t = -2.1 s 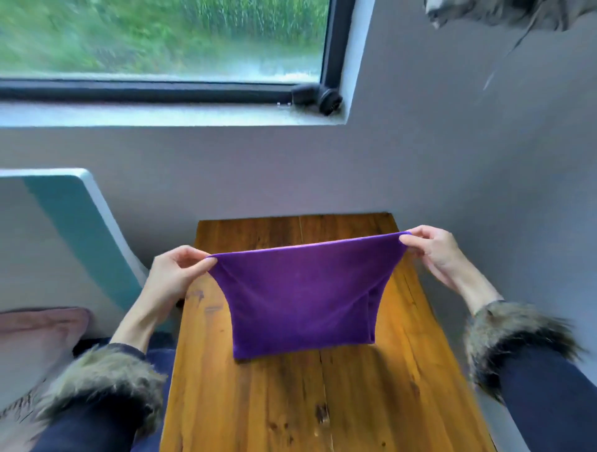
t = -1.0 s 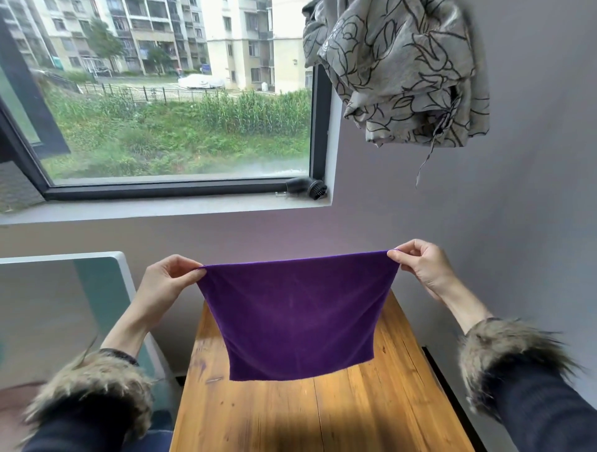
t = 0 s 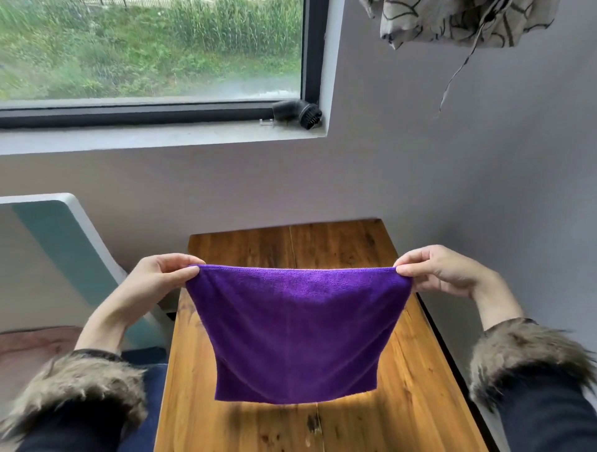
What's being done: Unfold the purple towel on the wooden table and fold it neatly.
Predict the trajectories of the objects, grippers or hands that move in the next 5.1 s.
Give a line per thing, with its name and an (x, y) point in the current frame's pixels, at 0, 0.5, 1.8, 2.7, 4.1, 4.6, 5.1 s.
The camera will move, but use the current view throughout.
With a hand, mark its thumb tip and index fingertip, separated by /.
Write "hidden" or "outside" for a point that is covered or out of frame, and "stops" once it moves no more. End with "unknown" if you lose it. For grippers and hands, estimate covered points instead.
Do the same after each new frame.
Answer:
purple towel: (297, 331) (290, 310) (291, 307) (291, 307) (294, 317) (294, 340) (297, 397)
left hand: (198, 271)/(206, 268) (231, 253)/(232, 248) (267, 310)/(262, 293) (239, 368)/(225, 346) (222, 387)/(225, 382) (218, 414)/(219, 407) (199, 437)/(201, 438)
right hand: (395, 274)/(392, 274) (343, 252)/(342, 250) (317, 317)/(320, 298) (338, 366)/(345, 343) (372, 370)/(371, 366) (382, 398)/(377, 393) (397, 426)/(394, 433)

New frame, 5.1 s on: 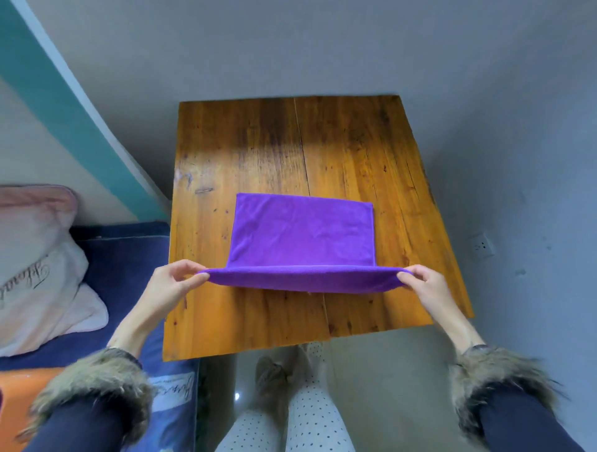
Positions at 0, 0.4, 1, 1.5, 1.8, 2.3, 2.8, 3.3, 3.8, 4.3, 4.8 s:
purple towel: (303, 246) (307, 233) (305, 231) (306, 221) (304, 221) (305, 223) (305, 223) (305, 223) (307, 223) (304, 221) (286, 199)
left hand: (208, 273)/(210, 274) (222, 206)/(225, 206) (232, 192)/(234, 193) (231, 186)/(234, 185) (235, 183)/(238, 183) (306, 209)/(306, 196) (277, 226)/(276, 208) (228, 225)/(219, 217) (238, 220)/(233, 223) (238, 219)/(238, 218) (224, 196)/(229, 188)
right hand: (397, 274)/(395, 278) (388, 220)/(385, 221) (373, 207)/(370, 208) (377, 199)/(375, 200) (374, 197)/(372, 200) (317, 204)/(320, 191) (327, 219)/(332, 202) (334, 229)/(343, 211) (284, 234)/(289, 215) (280, 233)/(293, 211) (264, 213)/(272, 191)

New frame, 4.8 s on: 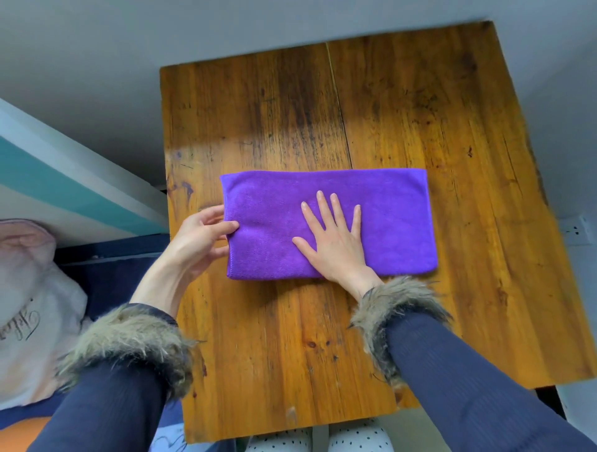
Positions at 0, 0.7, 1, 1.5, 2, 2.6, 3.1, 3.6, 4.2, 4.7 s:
purple towel: (330, 224) (381, 217) (389, 217) (382, 219) stops
left hand: (238, 225)/(244, 211) (401, 209)/(389, 192) (417, 208)/(408, 191) (359, 216)/(364, 195) (387, 230)/(372, 202) (376, 226)/(368, 198) (347, 277)/(334, 252) (338, 281)/(330, 248) (370, 207)/(357, 177) (338, 214)/(326, 210)
right hand: (296, 237)/(305, 201) (434, 247)/(425, 238) (435, 243)/(422, 235) (420, 203)/(416, 210) (422, 193)/(422, 203) (396, 211)/(395, 183) (386, 210)/(390, 179) (387, 210)/(393, 176) (391, 205)/(401, 172) (430, 205)/(431, 204)

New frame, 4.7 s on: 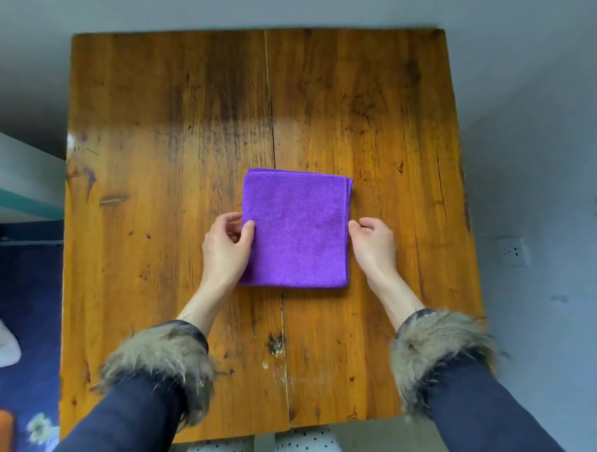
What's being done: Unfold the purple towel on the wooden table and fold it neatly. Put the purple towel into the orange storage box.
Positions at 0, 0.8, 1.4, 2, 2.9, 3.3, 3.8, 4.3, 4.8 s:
purple towel: (296, 229) (297, 237) (81, 410) outside outside outside outside stops
left hand: (250, 221)/(241, 214) (261, 238)/(260, 230) (40, 415)/(25, 388) outside outside outside outside outside outside
right hand: (351, 220)/(357, 218) (333, 222)/(328, 221) (147, 321)/(152, 320) outside outside outside outside outside outside

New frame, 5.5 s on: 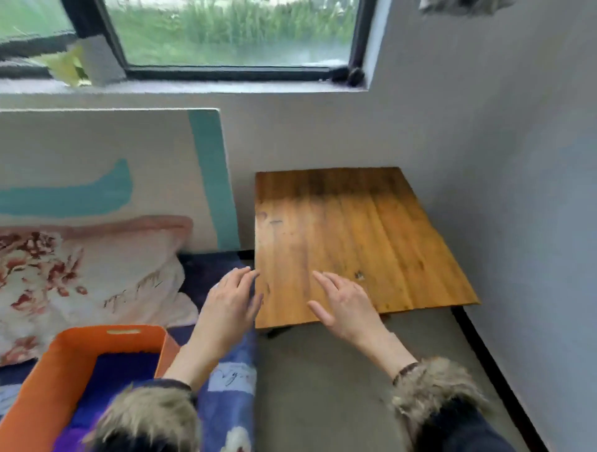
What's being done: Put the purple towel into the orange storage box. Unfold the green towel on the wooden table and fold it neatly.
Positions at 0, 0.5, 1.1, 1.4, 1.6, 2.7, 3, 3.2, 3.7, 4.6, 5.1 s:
left hand: (257, 298)/(254, 279) outside unknown
right hand: (309, 298)/(312, 267) outside unknown

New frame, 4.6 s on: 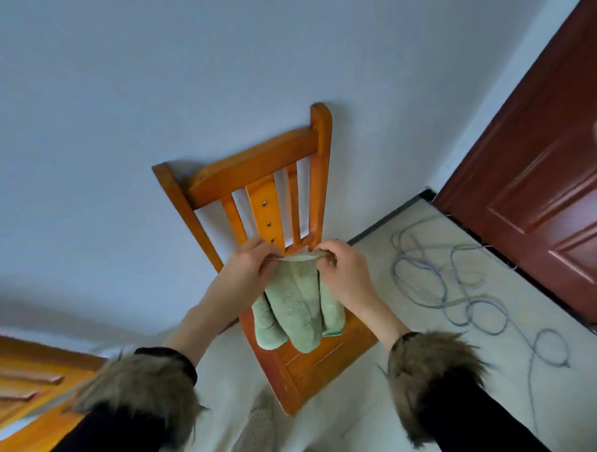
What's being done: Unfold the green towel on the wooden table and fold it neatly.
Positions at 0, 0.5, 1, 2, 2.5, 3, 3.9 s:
green striped towel: (298, 300) outside hidden hidden hidden hidden hidden
left hand: (273, 256)/(280, 253) outside unknown
right hand: (319, 254)/(311, 249) outside unknown

